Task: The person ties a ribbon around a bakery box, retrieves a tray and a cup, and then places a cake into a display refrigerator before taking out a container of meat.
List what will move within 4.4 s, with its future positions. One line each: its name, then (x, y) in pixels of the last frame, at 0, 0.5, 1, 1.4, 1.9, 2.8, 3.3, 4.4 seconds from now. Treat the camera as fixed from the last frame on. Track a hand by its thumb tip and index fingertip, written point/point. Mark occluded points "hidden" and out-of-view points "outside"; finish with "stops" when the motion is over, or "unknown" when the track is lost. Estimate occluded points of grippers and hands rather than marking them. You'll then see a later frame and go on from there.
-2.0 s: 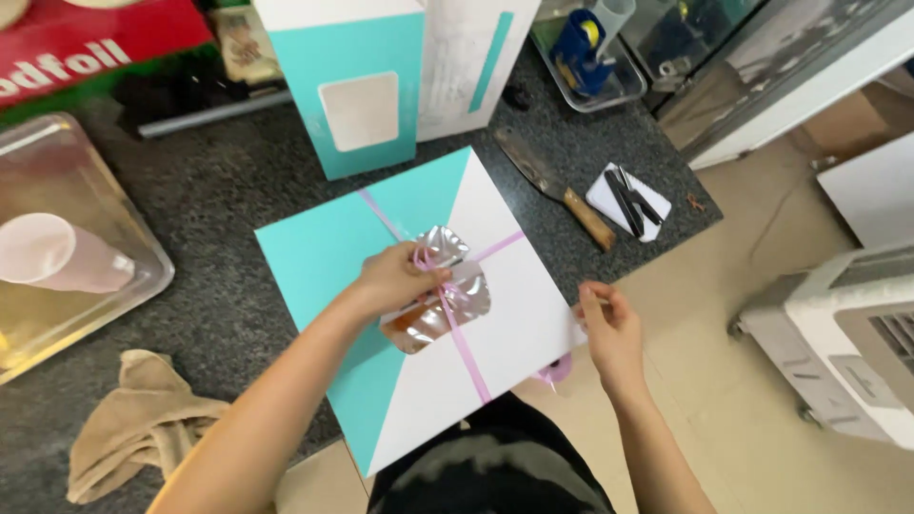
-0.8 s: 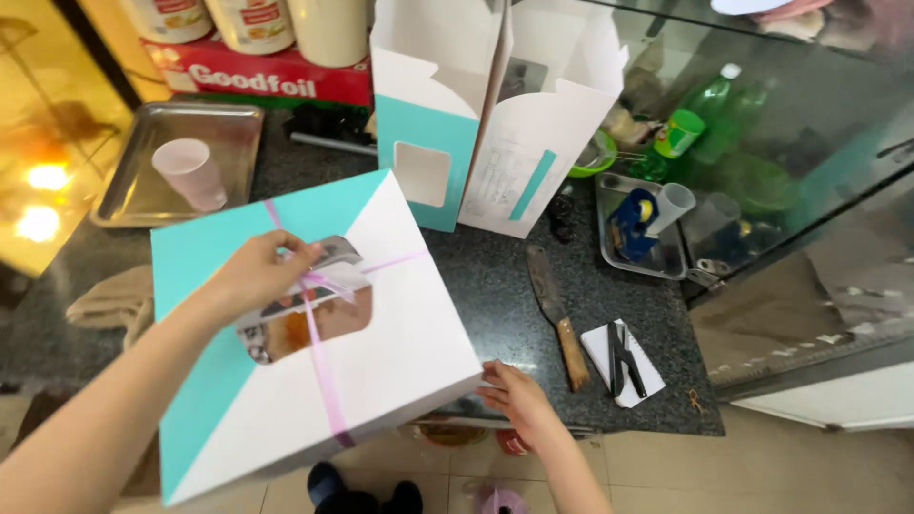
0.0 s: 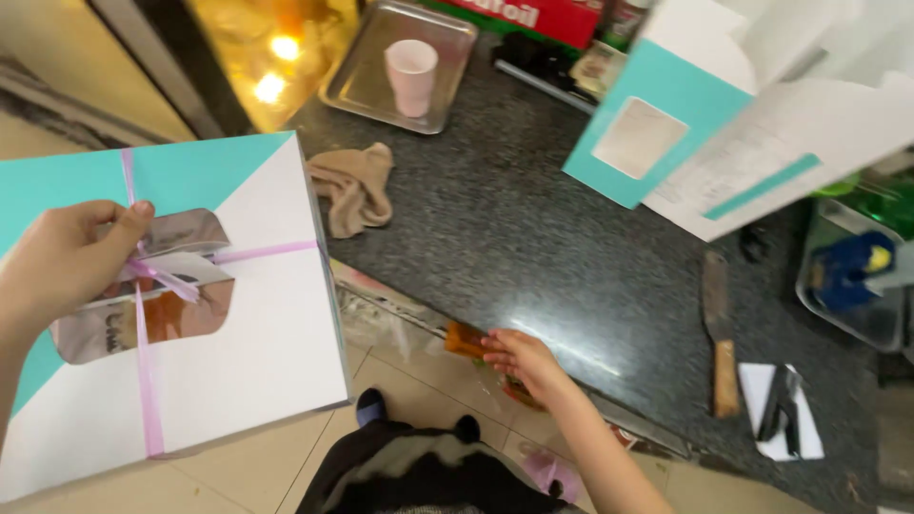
teal and white cake box tied with pink ribbon: (164, 293) (70, 282) (103, 214) (166, 168) (240, 120) (356, 21) (369, 0) outside
shallow steel tray: (400, 64) (400, 64) (387, 56) (405, 72) (476, 166) (494, 224) (474, 232) (472, 223)
pink plastic cup with handle: (411, 76) (411, 76) (411, 76) (417, 88) (499, 188) (537, 255) (516, 276) (511, 269)
beige cloth: (351, 186) (317, 157) (372, 25) stops
left hand: (148, 208)/(136, 249) (19, 187)/(17, 232) (64, 102)/(63, 149) (122, 63)/(121, 99) (242, 13)/(232, 52) outside outside outside
right hand: (504, 333)/(491, 334) (352, 208)/(367, 191) (418, 112)/(426, 123) (436, 126)/(439, 129) (514, 223)/(521, 223) (554, 286)/(564, 292) (536, 311)/(541, 315) (521, 306)/(533, 311)

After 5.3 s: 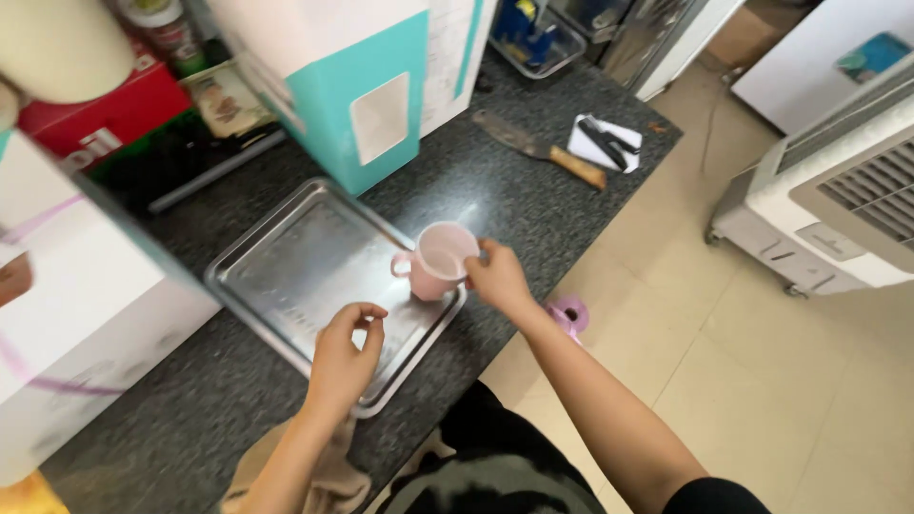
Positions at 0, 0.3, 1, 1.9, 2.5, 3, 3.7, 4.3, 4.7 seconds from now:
teal and white cake box tied with pink ribbon: (74, 307) (74, 307) hidden (2, 328) (57, 321) outside outside (6, 325) (17, 320)
shallow steel tray: (328, 286) (328, 286) (328, 286) (333, 284) (344, 292) (303, 299) (167, 248) (179, 360) (170, 342)
pink plastic cup with handle: (440, 258) (558, 87) outside outside outside stops
left hand: (380, 320)/(381, 310) (453, 242)/(455, 240) (476, 177)/(475, 176) outside outside outside outside outside outside
right hand: (469, 259)/(470, 244) (586, 99)/(579, 97) outside (447, 267)/(447, 247) (476, 291)/(470, 275) (436, 292)/(431, 280) (251, 319)/(254, 306) (244, 311)/(238, 309) (242, 310)/(237, 308)

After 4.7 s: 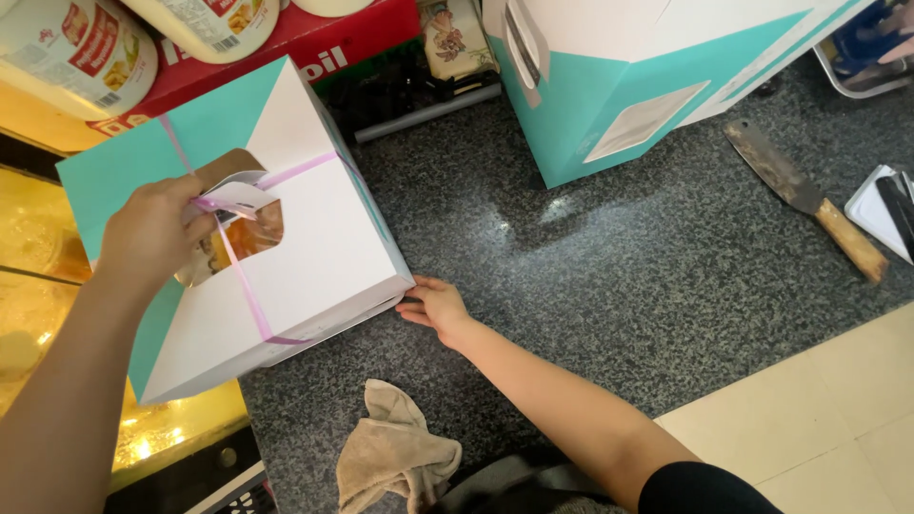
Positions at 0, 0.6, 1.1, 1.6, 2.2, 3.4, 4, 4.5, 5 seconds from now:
teal and white cake box tied with pink ribbon: (240, 228) (254, 222) (233, 284) stops
shallow steel tray: (364, 316) (316, 345) (316, 345) (316, 345) (316, 345) hidden hidden hidden hidden
beige cloth: (393, 454) (393, 454) (404, 447) (465, 412) (436, 419) (272, 402) stops
left hand: (213, 225)/(207, 191) (216, 225)/(193, 168) (409, 449)/(381, 429) (428, 417)/(446, 377) outside outside outside outside outside
right hand: (417, 288)/(409, 278) (431, 302)/(423, 294) (529, 364)/(519, 350) (456, 438)/(455, 389) (427, 401)/(412, 371) outside outside outside outside

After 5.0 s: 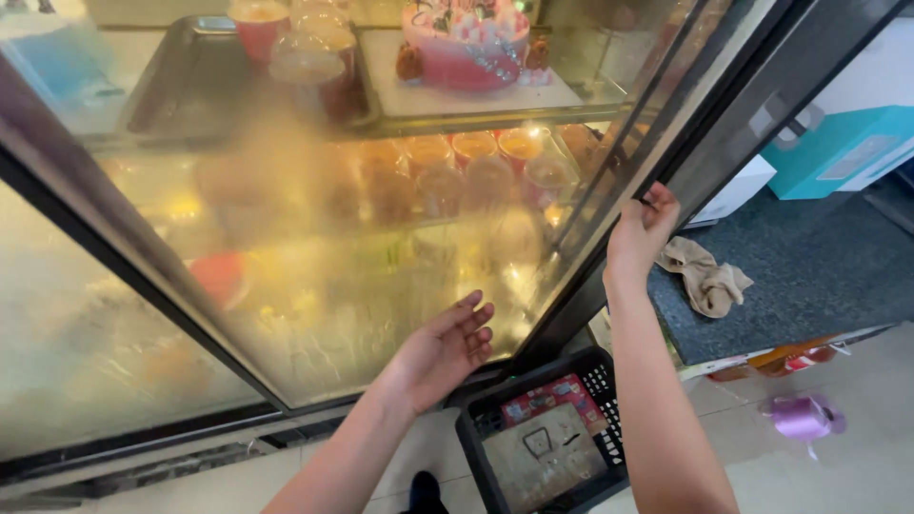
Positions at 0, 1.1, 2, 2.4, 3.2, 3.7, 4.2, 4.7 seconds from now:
black-framed sliding glass fridge door: (371, 200) (248, 163) (160, 153) stops
pink decorated cake on white board: (466, 50) (466, 50) (484, 22) (485, 23) (483, 27) (494, 37) (499, 44) (499, 47)
steel tray of red dessert cups: (250, 79) (250, 79) (250, 79) (250, 79) (250, 79) (250, 79) (250, 79) (324, 54)
left hand: (464, 309)/(479, 298) (472, 312)/(491, 312) (436, 85)/(410, 67) (455, 104)/(430, 82) (449, 84)/(428, 67) (436, 107)/(429, 82) (436, 160)/(408, 115) (393, 162)/(358, 99)
right hand: (630, 199)/(649, 185) (513, 254)/(513, 227) (575, 49)/(579, 64) (572, 50)/(581, 64) (574, 46)/(605, 65) (574, 83)/(611, 82) (530, 141)/(542, 142) (520, 120)/(506, 120)

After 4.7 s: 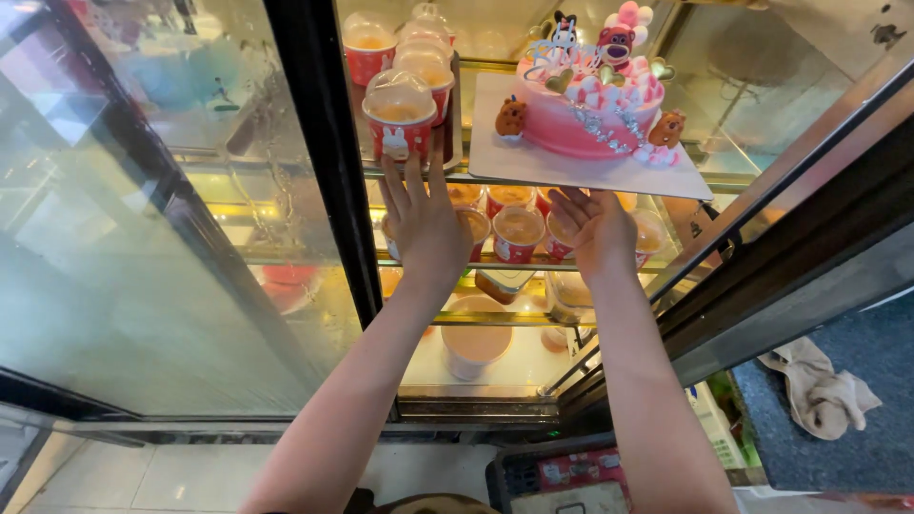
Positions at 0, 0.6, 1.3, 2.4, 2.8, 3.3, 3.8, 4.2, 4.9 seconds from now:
black-framed sliding glass fridge door: (171, 236) (171, 236) (171, 236) (171, 236) (171, 236) (254, 199) (470, 206) (595, 217) hidden
pink decorated cake on white board: (588, 111) (585, 110) (584, 119) (596, 131) (600, 114) (573, 87) stops
steel tray of red dessert cups: (404, 100) (407, 99) (400, 100) (430, 117) (420, 92) stops
left hand: (453, 217)/(428, 152) (458, 213)/(448, 153) (452, 225)/(449, 154) (461, 237)/(449, 180) (439, 315)/(431, 292) (406, 341)/(361, 287) (604, 317)/(610, 255) (743, 309)/(795, 235) outside
right hand: (598, 189)/(583, 184) (607, 182)/(593, 179) (600, 188)/(599, 190) (602, 200)/(601, 185) (614, 185)/(653, 189) (619, 223)/(613, 227) (736, 405)/(747, 403) outside outside

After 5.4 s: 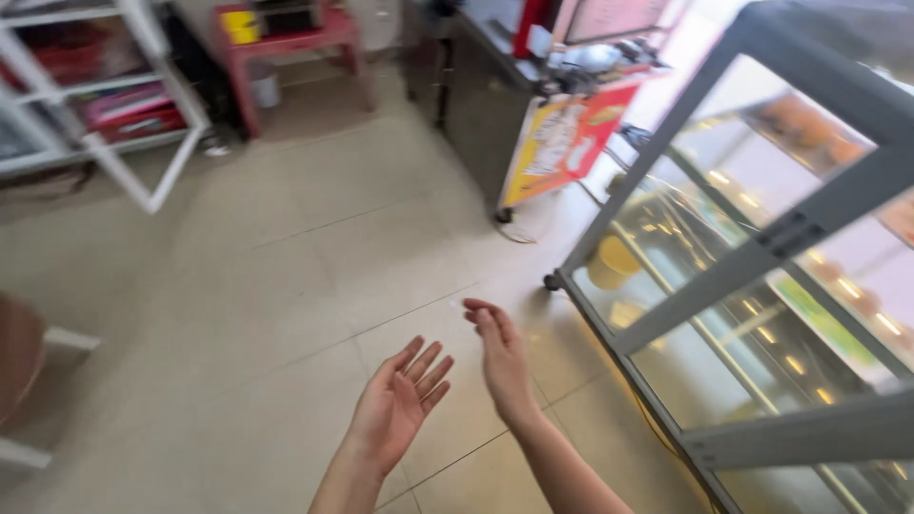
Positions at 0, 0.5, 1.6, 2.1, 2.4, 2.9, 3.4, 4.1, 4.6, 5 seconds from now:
left hand: (398, 354)/(421, 335) (632, 251)/(655, 258) outside outside outside outside outside unknown
right hand: (481, 313)/(464, 305) (728, 292)/(714, 286) outside outside outside outside outside outside outside outside

